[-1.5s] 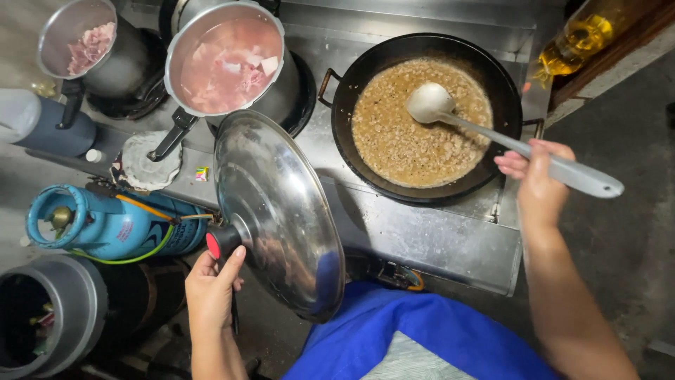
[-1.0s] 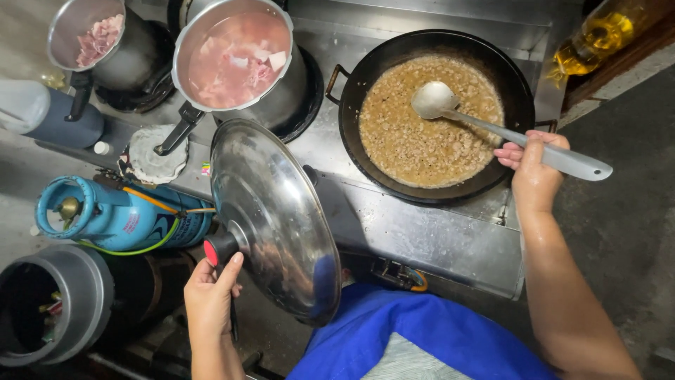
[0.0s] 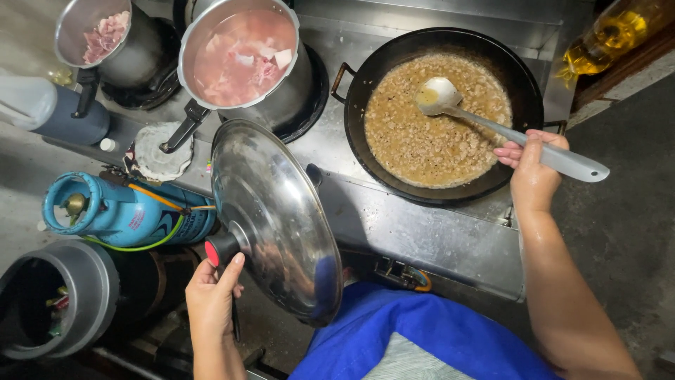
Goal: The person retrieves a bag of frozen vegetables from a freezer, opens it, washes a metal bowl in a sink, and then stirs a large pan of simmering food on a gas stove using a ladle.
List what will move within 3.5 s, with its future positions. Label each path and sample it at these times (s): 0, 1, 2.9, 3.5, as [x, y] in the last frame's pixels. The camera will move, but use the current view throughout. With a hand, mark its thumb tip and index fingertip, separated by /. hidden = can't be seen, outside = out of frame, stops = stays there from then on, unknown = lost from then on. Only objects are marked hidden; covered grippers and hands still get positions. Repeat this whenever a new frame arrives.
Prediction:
long metal ladle with grey handle: [508, 132] [511, 139] hidden outside
large steel lid with red knob: [272, 223] [262, 229] outside outside
left hand: [241, 256]/[236, 253] [232, 263]/[227, 263] outside outside
right hand: [536, 135]/[531, 134] [547, 146]/[540, 145] [150, 185]/[146, 187] outside

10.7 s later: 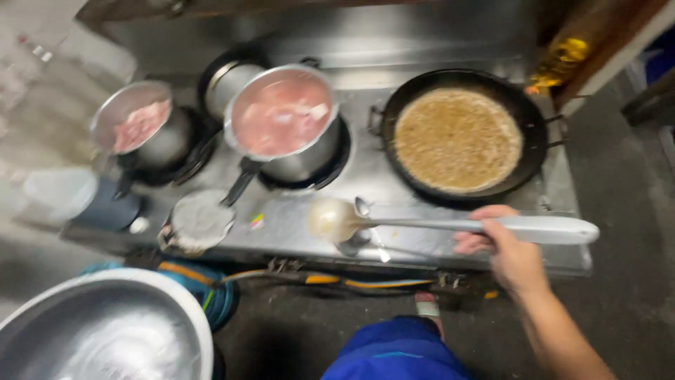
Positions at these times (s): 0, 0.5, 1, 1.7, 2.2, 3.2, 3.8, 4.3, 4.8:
long metal ladle with grey handle: [448, 225] [612, 165] [661, 164] [659, 173] [631, 174] [602, 137] [544, 112] [511, 95] hidden
round metal bowl: hidden [377, 144] [450, 74] [483, 89] [467, 126] [425, 82] [292, 228] [275, 316] outside
right hand: [484, 221]/[476, 217] [654, 176]/[643, 168] outside outside outside outside [624, 128]/[600, 138] [553, 158]/[545, 173] outside

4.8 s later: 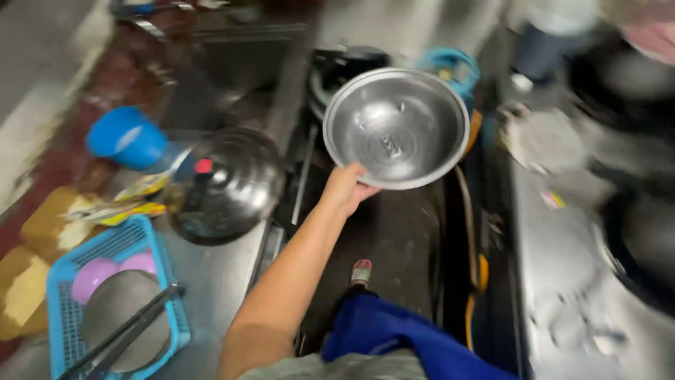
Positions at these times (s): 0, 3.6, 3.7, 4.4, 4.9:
round metal bowl: [395, 129] [520, 169] outside outside outside
left hand: [363, 171]/[362, 153] [436, 198]/[459, 180] [602, 264]/[611, 254] outside outside
right hand: [355, 290]/[359, 293] outside outside outside outside

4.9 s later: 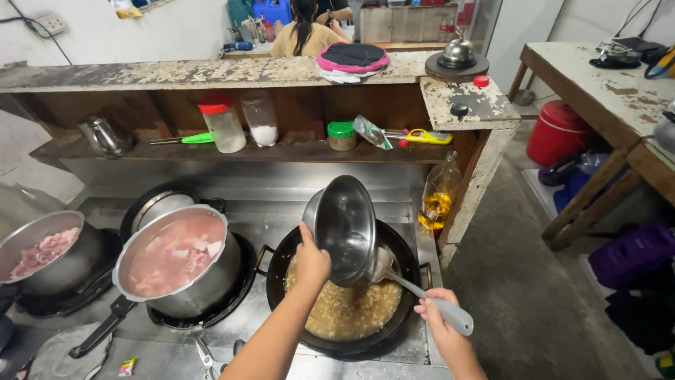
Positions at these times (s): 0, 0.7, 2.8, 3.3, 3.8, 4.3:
long metal ladle with grey handle: [416, 289] [392, 306] [399, 310] [394, 320] stops
round metal bowl: [342, 230] [353, 224] hidden outside outside outside
grey-handled scissors: [207, 360] [207, 360] [207, 360] [207, 360] [185, 373] [151, 374]
small metal spoon: [231, 377] [231, 377] [231, 377] [231, 377] [212, 373] [179, 372]
left hand: [317, 252]/[297, 222] [303, 275]/[329, 226] unknown
right hand: [429, 301]/[426, 298] [399, 328]/[392, 318] [439, 365]/[416, 332] outside [233, 375]/[239, 361] [200, 369]/[213, 357]

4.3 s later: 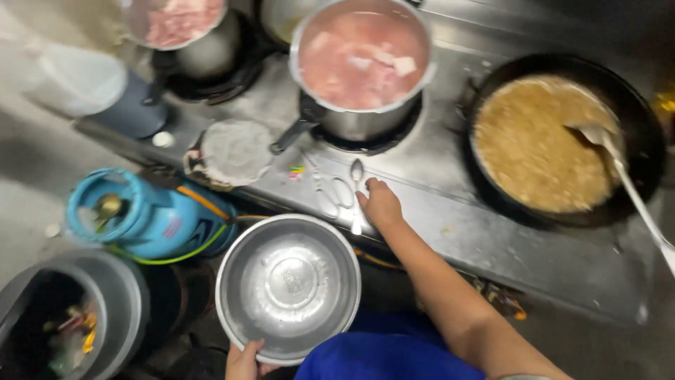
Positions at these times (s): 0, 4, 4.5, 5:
long metal ladle with grey handle: [631, 190] outside outside outside
round metal bowl: [288, 288] [435, 203] stops
grey-handled scissors: [328, 188] [340, 173] stops
small metal spoon: [356, 193] hidden [386, 164] [386, 164]
right hand: [360, 194]/[369, 186] outside outside outside

